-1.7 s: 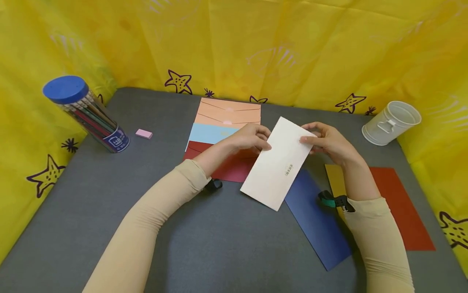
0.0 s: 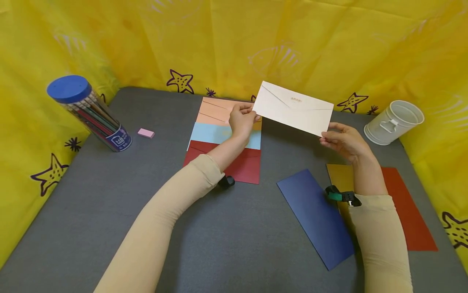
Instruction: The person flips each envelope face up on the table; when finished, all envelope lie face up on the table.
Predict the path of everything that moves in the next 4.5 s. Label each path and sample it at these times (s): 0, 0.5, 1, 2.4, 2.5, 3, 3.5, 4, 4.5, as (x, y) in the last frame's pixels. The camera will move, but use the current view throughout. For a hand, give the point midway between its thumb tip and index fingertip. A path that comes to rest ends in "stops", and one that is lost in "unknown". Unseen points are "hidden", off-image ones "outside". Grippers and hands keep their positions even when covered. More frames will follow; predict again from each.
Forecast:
white envelope: (293, 109) (302, 114) (300, 119) stops
dark blue envelope: (317, 217) (317, 217) (317, 217) (317, 217) (317, 217) (320, 217) (320, 214) (315, 191) (300, 154)
left hand: (251, 108) (265, 118) (268, 125) (299, 171) (299, 176) (296, 184) (294, 183) (288, 163) (268, 135)
right hand: (322, 131) (335, 125) (329, 128) (321, 162) (320, 169) (313, 179) (314, 177) (315, 170) (326, 158)

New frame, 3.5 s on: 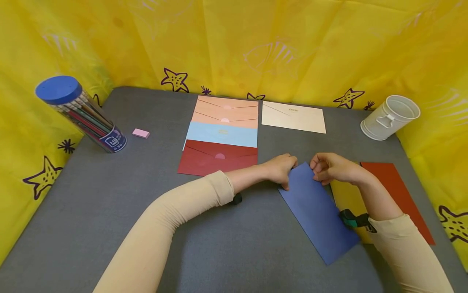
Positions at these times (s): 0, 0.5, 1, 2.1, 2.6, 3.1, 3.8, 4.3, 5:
dark blue envelope: (317, 212) (311, 188) (296, 152) (303, 122) (304, 127) (299, 128) (295, 130) stops
left hand: (291, 180) (285, 161) (264, 133) (262, 112) (267, 118) (263, 123) (261, 127) (259, 131) (264, 132)
right hand: (311, 174) (312, 167) (323, 155) (341, 132) (339, 129) (332, 133) (328, 136) (328, 136) (338, 134)

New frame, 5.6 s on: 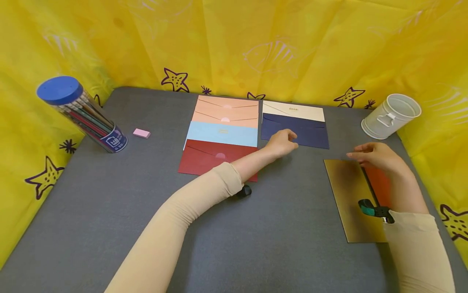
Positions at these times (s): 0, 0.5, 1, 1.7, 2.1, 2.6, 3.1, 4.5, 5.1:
gold envelope: (355, 199) (355, 199) (358, 201) (345, 192) (331, 178) (302, 144) (286, 120) (302, 144) (298, 146)
left hand: (296, 141) (326, 169) (331, 175) (316, 160) (310, 149) (282, 123) (262, 107) (262, 130) (261, 138)
right hand: (353, 152) (361, 167) (358, 172) (343, 157) (331, 141) (334, 140) (330, 137) (336, 149) (330, 150)

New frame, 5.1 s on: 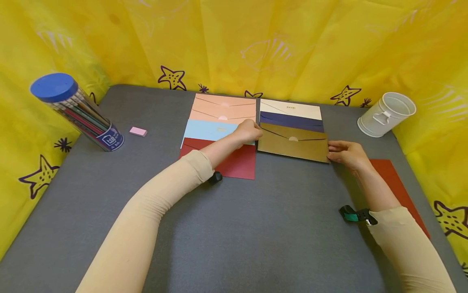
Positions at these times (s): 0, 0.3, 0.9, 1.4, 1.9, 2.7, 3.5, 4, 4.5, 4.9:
red envelope: (401, 193) (401, 193) (401, 193) (401, 193) (391, 199) (374, 186) (340, 166) (318, 159) (303, 139) (307, 132)
left hand: (258, 136) (255, 135) (265, 137) (308, 164) (325, 181) (323, 174) (315, 146) (301, 141) (277, 122) (271, 120)
right hand: (327, 148) (326, 148) (336, 144) (376, 154) (393, 177) (372, 154) (329, 135) (311, 133) (337, 132) (348, 137)

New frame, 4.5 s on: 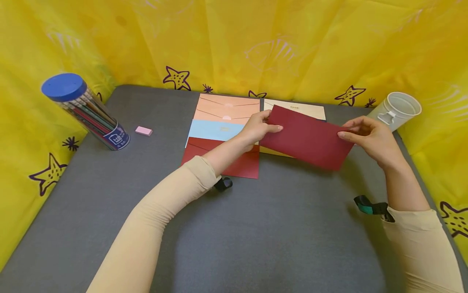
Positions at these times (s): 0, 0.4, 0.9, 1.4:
red envelope: (308, 138) (311, 131) (312, 136) (306, 157)
left hand: (281, 122) (275, 119) (269, 129) (263, 149)
right hand: (341, 131) (352, 137) (353, 144) (342, 164)

